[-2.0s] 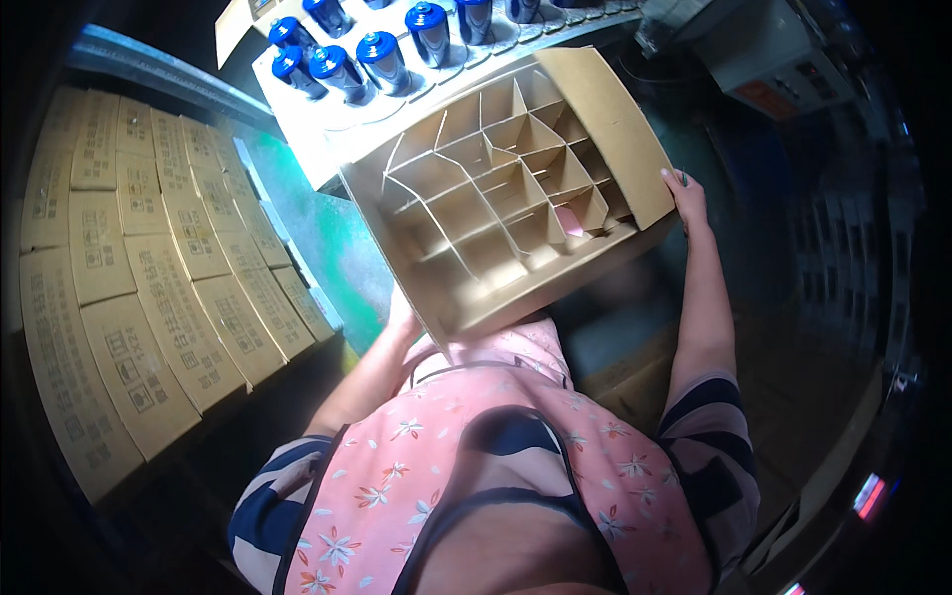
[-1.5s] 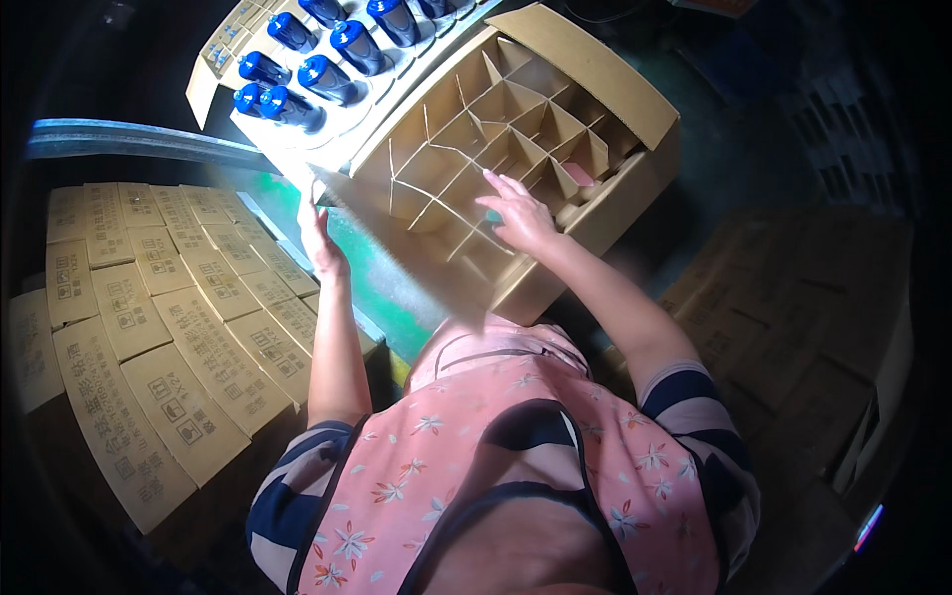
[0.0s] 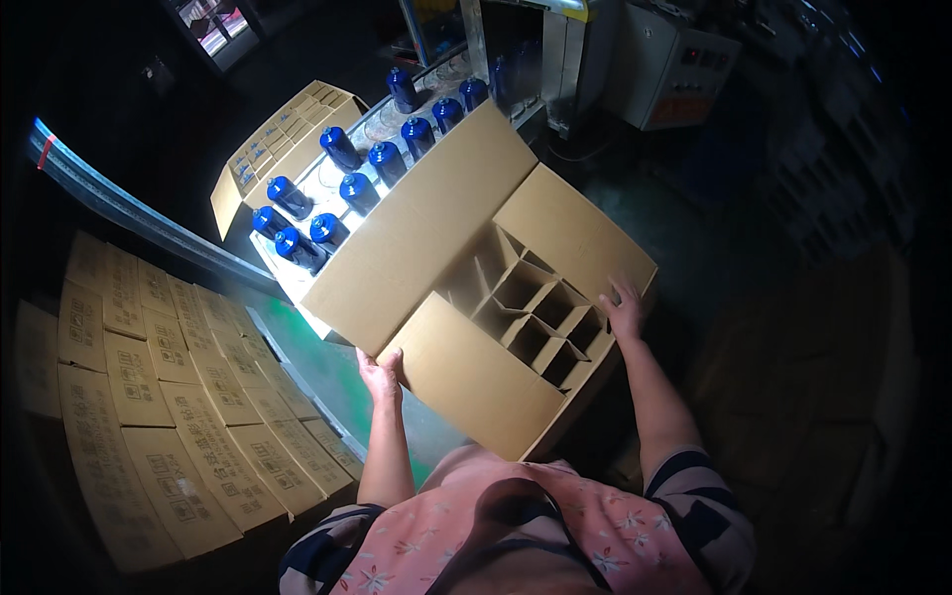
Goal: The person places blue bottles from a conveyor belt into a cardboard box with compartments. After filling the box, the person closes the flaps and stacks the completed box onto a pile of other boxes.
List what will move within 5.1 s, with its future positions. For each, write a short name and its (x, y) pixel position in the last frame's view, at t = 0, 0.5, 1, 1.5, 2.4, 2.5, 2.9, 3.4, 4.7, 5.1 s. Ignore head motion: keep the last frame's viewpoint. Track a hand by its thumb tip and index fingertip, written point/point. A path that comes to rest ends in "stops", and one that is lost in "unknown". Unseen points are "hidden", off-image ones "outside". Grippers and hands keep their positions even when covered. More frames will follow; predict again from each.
cardboard box with dividers: (491, 290) (483, 290) (517, 281) (599, 269) (877, 200) (895, 240) (901, 257) (904, 226) hidden hidden
dark green utility knife: hidden hidden hidden hidden hidden hidden hidden (906, 236) (901, 385) (909, 370)
left hand: (397, 353)/(373, 332) (382, 313)/(366, 286) (403, 285)/(394, 265) (482, 290)/(480, 272) (822, 82)/(831, 95) (851, 86)/(867, 115) unknown
right hand: (601, 299)/(609, 278) (567, 366)/(561, 369) (538, 386)/(538, 383) (653, 342)/(671, 329) unknown

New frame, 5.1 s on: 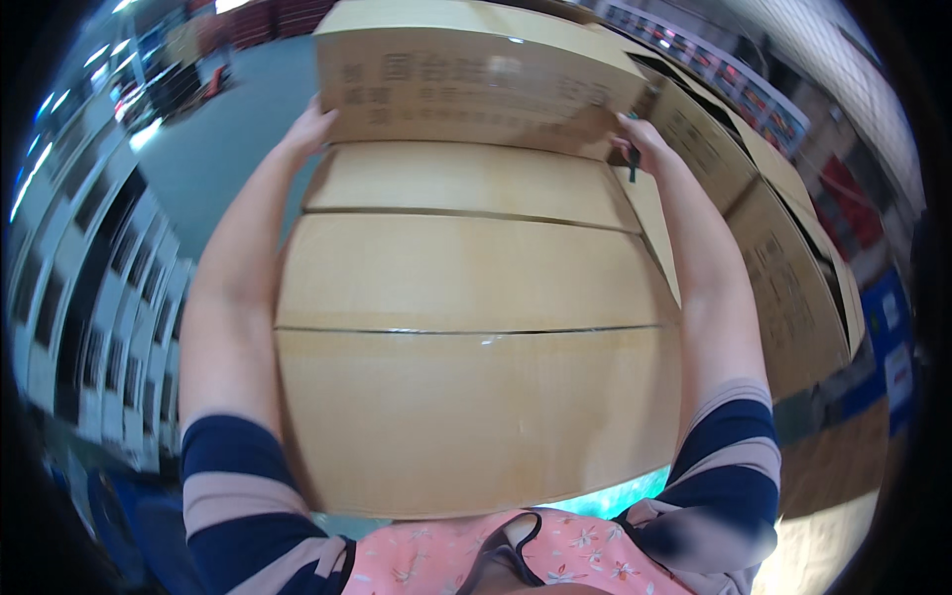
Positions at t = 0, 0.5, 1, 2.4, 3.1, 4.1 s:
cardboard box with dividers: (476, 82) (514, 81) hidden hidden hidden hidden
dark green utility knife: (632, 152) (730, 404) (745, 396) (749, 522) hidden hidden
left hand: (336, 110)/(323, 90) (243, 253)/(279, 252) (538, 314)/(530, 323) (740, 413)/(735, 416) (876, 418)/(877, 420) (880, 444)/(879, 447)
right hand: (619, 112)/(618, 127) (703, 397)/(718, 353) (751, 380)/(741, 366) (757, 518)/(755, 514) unknown

